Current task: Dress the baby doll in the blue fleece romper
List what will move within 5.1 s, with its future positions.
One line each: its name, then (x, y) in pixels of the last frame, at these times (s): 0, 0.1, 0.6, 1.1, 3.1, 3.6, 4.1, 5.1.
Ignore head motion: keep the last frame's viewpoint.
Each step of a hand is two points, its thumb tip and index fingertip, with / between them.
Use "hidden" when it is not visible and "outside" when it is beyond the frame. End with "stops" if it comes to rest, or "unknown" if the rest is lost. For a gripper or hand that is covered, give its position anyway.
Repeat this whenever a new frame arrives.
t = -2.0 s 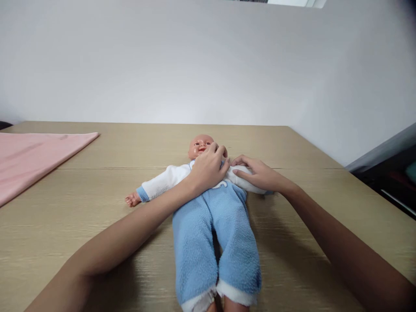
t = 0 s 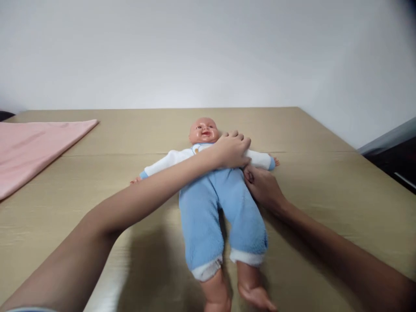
baby doll in blue fleece romper: (215, 183) (213, 180) (215, 178) (194, 175) (160, 173) (160, 174) (160, 173) (153, 172)
left hand: (248, 158)/(246, 147) (247, 167)/(245, 152) (252, 144)/(256, 133) (178, 112)/(180, 109) (138, 148)/(146, 146) stops
right hand: (245, 174)/(249, 180) (245, 176)/(250, 183) (245, 178)/(246, 183) (233, 166)/(232, 172) (185, 159)/(188, 162) (180, 162)/(187, 165) (180, 162)/(186, 163) (136, 152)/(146, 147)

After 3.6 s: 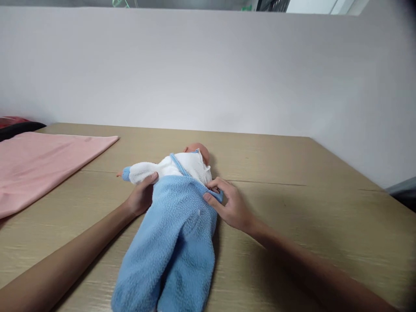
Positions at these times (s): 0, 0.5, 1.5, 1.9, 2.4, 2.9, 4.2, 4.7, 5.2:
baby doll in blue fleece romper: (180, 203) (180, 202) (176, 203) (178, 201) (178, 201) (178, 199) (178, 200) (197, 208) (222, 219)
left hand: (160, 173)/(164, 171) (160, 173)/(164, 171) (161, 173)/(167, 170) (161, 172)/(166, 170) (161, 173)/(164, 172) (161, 172)/(156, 177) (163, 174)/(157, 177) unknown
right hand: (203, 193)/(208, 196) (203, 193)/(208, 194) (166, 184)/(173, 177) (173, 172)/(179, 169) (206, 192)/(212, 189) (209, 202)/(216, 182) (204, 188)/(215, 179) (247, 208)/(239, 195) (260, 197)/(239, 186)

